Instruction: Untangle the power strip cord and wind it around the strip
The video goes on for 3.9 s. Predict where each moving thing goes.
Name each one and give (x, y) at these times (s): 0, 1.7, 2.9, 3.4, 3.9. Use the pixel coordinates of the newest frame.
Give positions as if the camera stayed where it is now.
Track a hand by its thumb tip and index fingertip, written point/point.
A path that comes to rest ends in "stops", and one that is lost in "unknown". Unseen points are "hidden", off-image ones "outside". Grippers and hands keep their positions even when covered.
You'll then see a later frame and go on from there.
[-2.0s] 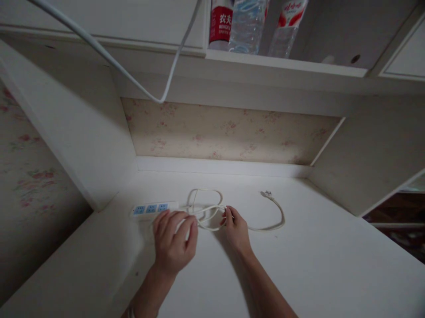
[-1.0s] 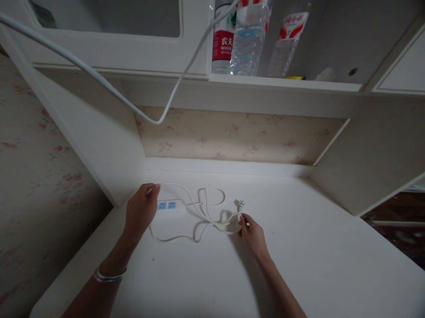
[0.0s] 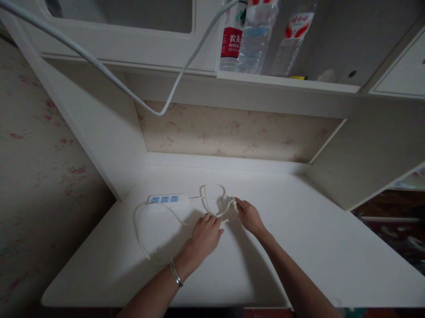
white power strip with blue sockets and cord: (167, 200) (164, 200) (166, 200) (156, 195) (154, 195)
left hand: (221, 228)/(221, 223) (204, 191)/(209, 188) (191, 207)/(195, 199) (174, 203)/(183, 197) (186, 201)/(189, 197)
right hand: (238, 204)/(233, 198) (232, 202)/(231, 200) (320, 177)/(311, 180) unknown

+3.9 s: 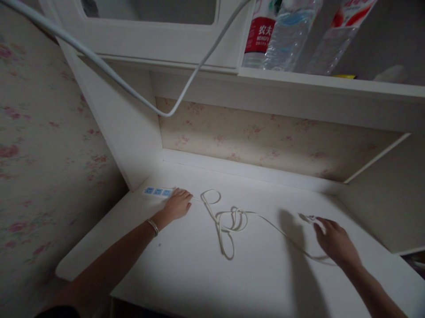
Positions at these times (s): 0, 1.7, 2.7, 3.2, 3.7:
white power strip with blue sockets and cord: (161, 192) (152, 194) stops
left hand: (191, 204)/(195, 200) (183, 189)/(185, 187) (234, 215)/(236, 216) (232, 209)/(235, 210) (189, 205)/(203, 193)
right hand: (304, 224)/(301, 216) (328, 199)/(328, 201) unknown

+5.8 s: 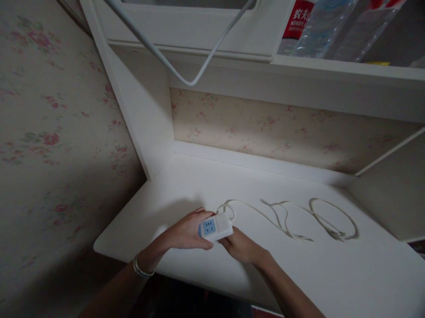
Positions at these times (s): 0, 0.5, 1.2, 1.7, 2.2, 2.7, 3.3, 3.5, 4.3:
white power strip with blue sockets and cord: (212, 228) (214, 230) (208, 209) (234, 247) (230, 227) (229, 220) (232, 246) (230, 241) (231, 234)
left hand: (210, 246)/(216, 227) (214, 254)/(219, 216) (203, 218)/(206, 199) (226, 254)/(231, 239) (223, 234)/(226, 221) (217, 224)/(223, 218) (236, 258)/(239, 249) (232, 246)/(232, 238) (229, 243)/(229, 231)
right hand: (218, 237)/(207, 233) (218, 242)/(213, 238) (237, 225)/(243, 228) (238, 228)/(241, 220) unknown

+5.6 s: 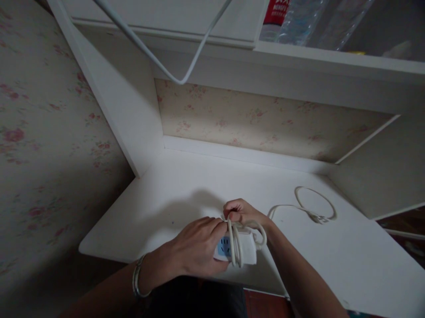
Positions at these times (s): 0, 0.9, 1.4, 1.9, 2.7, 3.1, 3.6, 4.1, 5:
white power strip with blue sockets and cord: (230, 246) (203, 195) (200, 194) (226, 234) (238, 252) (228, 219) (227, 213) (228, 219) (226, 233)
left hand: (225, 256)/(227, 238) (210, 206)/(206, 189) (206, 202)/(201, 194) (228, 255)/(227, 225) (244, 291)/(235, 231) (238, 244)/(223, 206) (235, 228)/(227, 207) (218, 232)/(229, 205) (215, 240)/(228, 221)
right hand: (228, 218)/(228, 219) (228, 225)/(229, 220) (226, 244)/(235, 244) (232, 216)/(237, 220) (238, 201)/(234, 206) (236, 220)/(234, 225) (236, 235)/(235, 237) (236, 236)/(235, 240) (248, 236)/(235, 239)

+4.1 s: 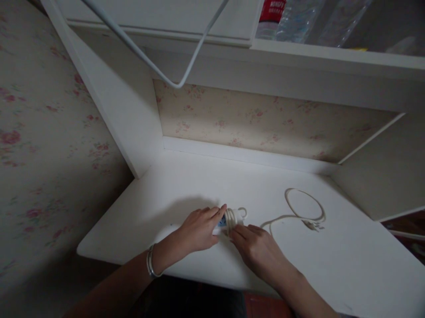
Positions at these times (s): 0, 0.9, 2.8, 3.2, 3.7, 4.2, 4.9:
white power strip with blue sockets and cord: (226, 221) (224, 236) (223, 214) (224, 218) (232, 238) (229, 228) (222, 215)
left hand: (216, 235)/(227, 207) (212, 242)/(226, 223) (218, 227)/(218, 208) (222, 235)/(218, 214) (231, 261)/(228, 226) (214, 239)/(220, 224) (211, 226)/(215, 213)
right hand: (234, 239)/(233, 243) (246, 239)/(232, 243) (227, 230)/(227, 233) (231, 232)/(230, 232) unknown

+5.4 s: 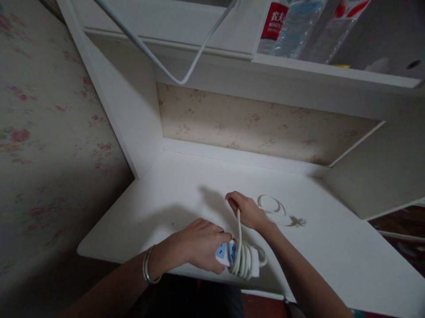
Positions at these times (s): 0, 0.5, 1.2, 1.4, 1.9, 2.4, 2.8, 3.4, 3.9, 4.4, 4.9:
white power strip with blue sockets and cord: (237, 258) (225, 211) (213, 197) (214, 203) (235, 248) (230, 213) (214, 178) (223, 204) (230, 213) (237, 224) (225, 194)
left hand: (220, 266)/(223, 251) (220, 226)/(218, 195) (207, 205)/(205, 199) (206, 210)/(206, 204) (222, 259)/(224, 241) (222, 226)/(220, 208) (211, 189)/(203, 182) (218, 211)/(213, 202) (229, 221)/(220, 214) (237, 238)/(226, 222) (222, 204)/(215, 193)

